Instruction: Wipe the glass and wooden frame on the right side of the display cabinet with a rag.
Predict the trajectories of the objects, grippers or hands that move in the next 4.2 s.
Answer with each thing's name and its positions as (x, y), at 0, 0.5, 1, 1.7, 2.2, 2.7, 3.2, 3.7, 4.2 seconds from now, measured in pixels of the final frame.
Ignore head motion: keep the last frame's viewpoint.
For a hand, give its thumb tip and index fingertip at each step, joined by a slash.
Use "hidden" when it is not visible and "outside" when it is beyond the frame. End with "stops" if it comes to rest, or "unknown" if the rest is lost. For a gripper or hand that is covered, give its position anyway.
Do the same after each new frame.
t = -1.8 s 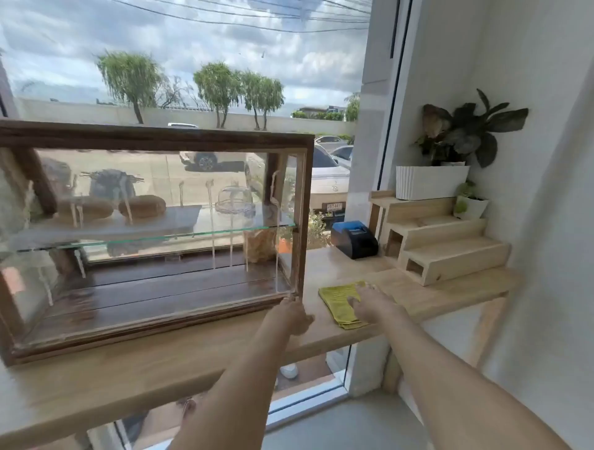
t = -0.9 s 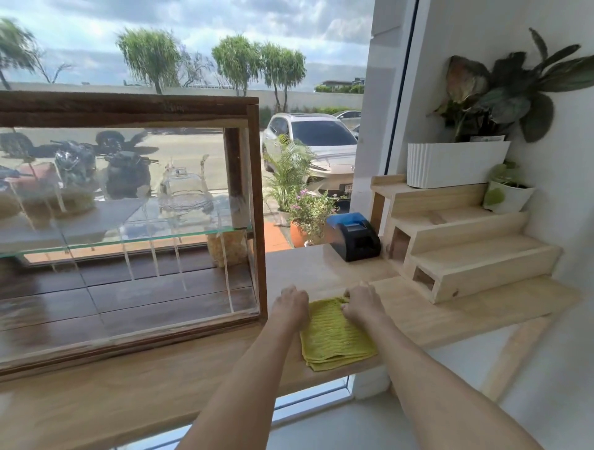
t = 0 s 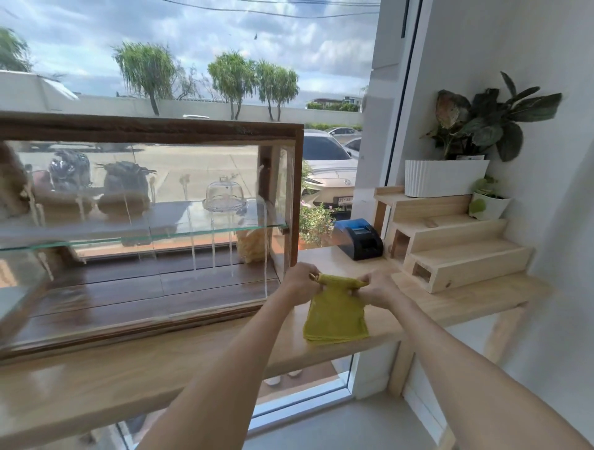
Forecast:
yellow cleaning rag: (336, 309) (280, 311) (248, 239) (247, 191) (256, 185) (258, 187) (256, 187) (255, 199) (261, 281)
left hand: (324, 287)/(321, 283) (266, 287)/(269, 285) (224, 209)/(229, 206) (234, 161)/(236, 157) (231, 147)/(221, 137) (216, 147)/(196, 107) (218, 142)/(190, 116) stops
right hand: (348, 293)/(348, 292) (305, 286)/(292, 292) (267, 205)/(269, 210) (274, 174)/(283, 174) (253, 179)/(280, 157) (256, 183)/(278, 157) (257, 184)/(264, 149) (256, 202)/(239, 169) (260, 285)/(243, 265)

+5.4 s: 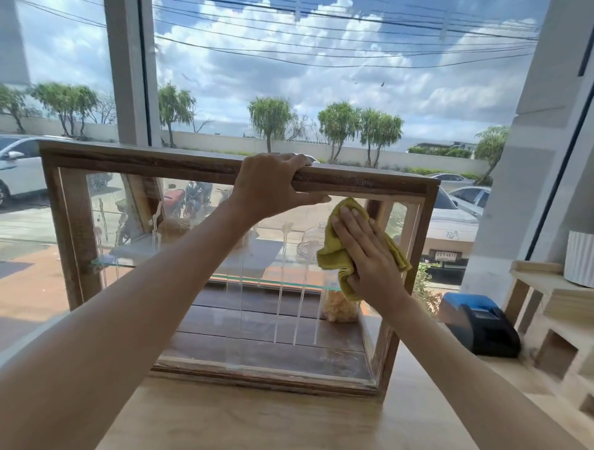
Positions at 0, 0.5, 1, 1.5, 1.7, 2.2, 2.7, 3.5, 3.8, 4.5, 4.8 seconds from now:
yellow cleaning rag: (355, 249) (331, 286) (324, 361) (337, 324) (345, 273) (312, 247) (296, 297) (295, 354) (307, 263) (266, 242) (265, 248)
left hand: (330, 194)/(308, 159) (330, 194)/(306, 160) (329, 194)/(306, 161) (317, 193)/(302, 158) (296, 194)/(270, 159) (291, 192)/(265, 161) (292, 189)/(263, 162) (289, 195)/(260, 162) (288, 195)/(259, 166) (263, 189)/(238, 162) (263, 188)/(238, 161)
right hand: (358, 256)/(340, 216) (322, 284)/(302, 263) (318, 359)/(296, 348) (332, 326)/(310, 305) (339, 279)/(324, 245) (312, 251)/(287, 219) (292, 296)/(266, 276) (283, 357)/(263, 347) (303, 264)/(287, 236) (267, 242)/(236, 213) (261, 249)/(231, 223)

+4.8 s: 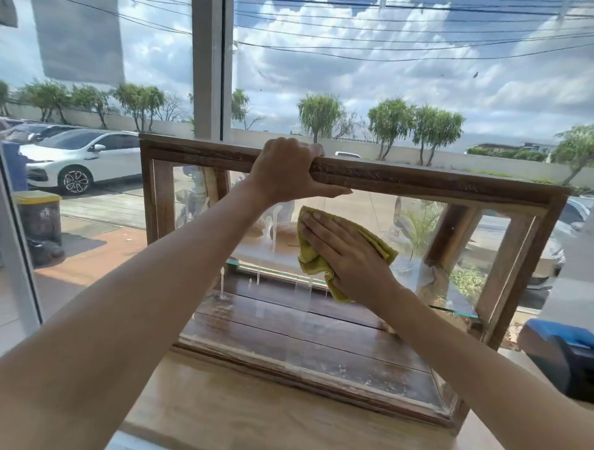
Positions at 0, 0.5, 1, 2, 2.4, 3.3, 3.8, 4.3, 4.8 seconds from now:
yellow cleaning rag: (340, 251) (323, 341) (323, 355) (320, 370) (419, 290) (390, 390) (436, 326) (439, 307) (410, 390)
left hand: (351, 189)/(318, 158) (349, 190)/(314, 162) (349, 191)/(318, 155) (352, 198)/(313, 159) (382, 197)/(340, 164) (394, 196)/(352, 165) (403, 201)/(354, 162) (400, 198)/(356, 165) (399, 198)/(356, 163)
right hand: (336, 252)/(307, 222) (320, 346)/(292, 328) (314, 358)/(293, 344) (309, 372)/(290, 359) (404, 289)/(401, 260) (379, 388)/(355, 370) (415, 326)/(403, 302) (433, 305)/(425, 273) (400, 388)/(378, 364)

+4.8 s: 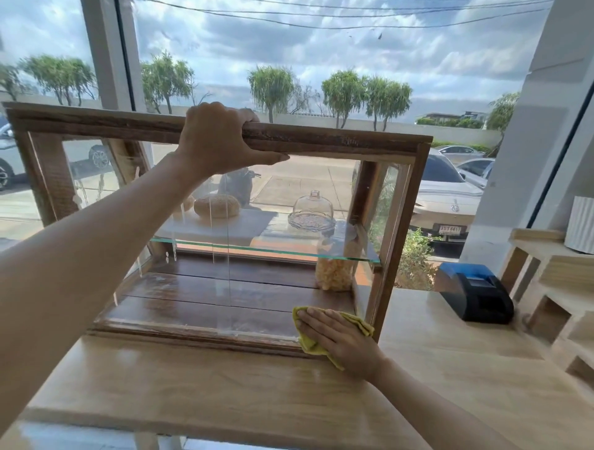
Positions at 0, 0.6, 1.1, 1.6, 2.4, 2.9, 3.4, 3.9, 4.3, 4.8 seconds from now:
yellow cleaning rag: (329, 334) (274, 267) (244, 321) (265, 323) (380, 342) (386, 361) (377, 352) (365, 379) (365, 378) (368, 331)
left hand: (290, 156)/(257, 127) (257, 160)/(236, 127) (259, 158)/(230, 128) (259, 159)/(232, 130) (260, 161)/(230, 127) (307, 169)/(273, 134) (321, 167)/(288, 132) (321, 166)/(291, 128) stops
right hand: (320, 334)/(301, 316) (270, 264)/(245, 247) (238, 332)/(222, 328) (257, 334)/(247, 335) (386, 363)/(359, 354) (382, 391)/(363, 365) (371, 387)/(362, 339) (353, 384)/(352, 342) (354, 363)/(348, 336) (349, 347)/(359, 303)

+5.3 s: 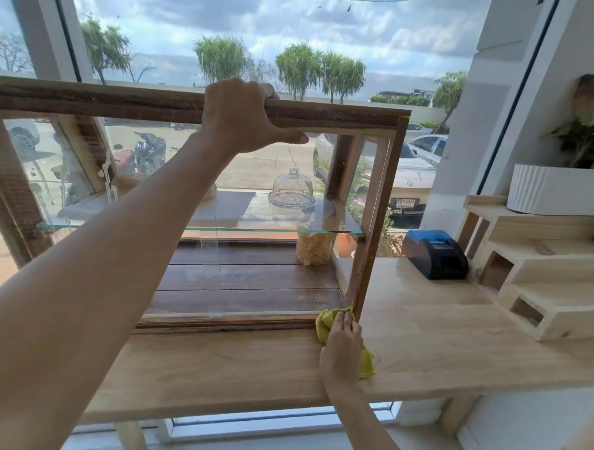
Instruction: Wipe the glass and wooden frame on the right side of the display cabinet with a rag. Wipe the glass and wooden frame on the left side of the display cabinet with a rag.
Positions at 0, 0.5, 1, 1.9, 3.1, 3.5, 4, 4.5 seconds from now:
yellow cleaning rag: (341, 340) (338, 339) (295, 330) (310, 298) (226, 181) (205, 190) (189, 172) (170, 201)
left hand: (312, 138)/(271, 101) (313, 137)/(273, 101) (311, 138)/(274, 99) (310, 138)/(274, 100) (172, 126)/(154, 87) (77, 120)/(59, 82) (67, 113)/(63, 83) (76, 114)/(59, 84)
right hand: (325, 362)/(338, 324) (331, 360)/(329, 328) (294, 346)/(270, 326) (300, 307)/(283, 293) (225, 181)/(218, 148) (197, 184)/(198, 154) (176, 169)/(151, 137) (150, 202)/(139, 167)

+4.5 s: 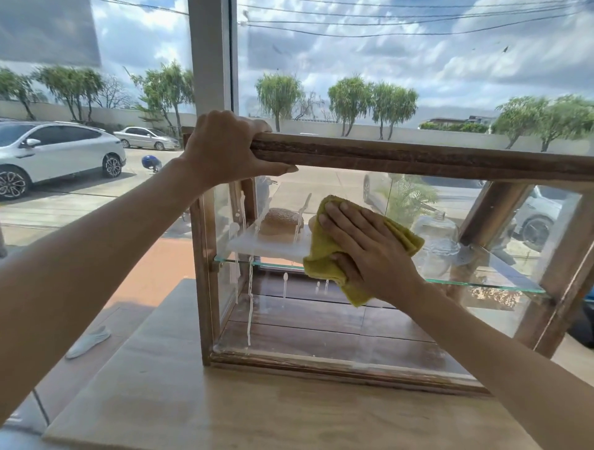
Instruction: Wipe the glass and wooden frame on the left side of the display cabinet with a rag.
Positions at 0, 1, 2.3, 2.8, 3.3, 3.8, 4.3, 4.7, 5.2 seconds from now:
yellow cleaning rag: (355, 248) (343, 337) (343, 300) (333, 369) (330, 348) (357, 229) (315, 230) (303, 300) (301, 361)
left hand: (297, 164)/(269, 135) (299, 166)/(269, 132) (300, 165)/(271, 132) (298, 167)/(266, 133) (277, 170)/(253, 130) (279, 166)/(254, 129) (281, 164)/(254, 132) stops
right hand: (332, 246)/(327, 211) (331, 336)/(308, 325) (340, 299)/(310, 282) (333, 376)/(301, 362) (319, 349)/(301, 328) (346, 218)/(335, 193) (302, 229)/(280, 199) (294, 306)/(267, 280) (293, 361)/(269, 356)

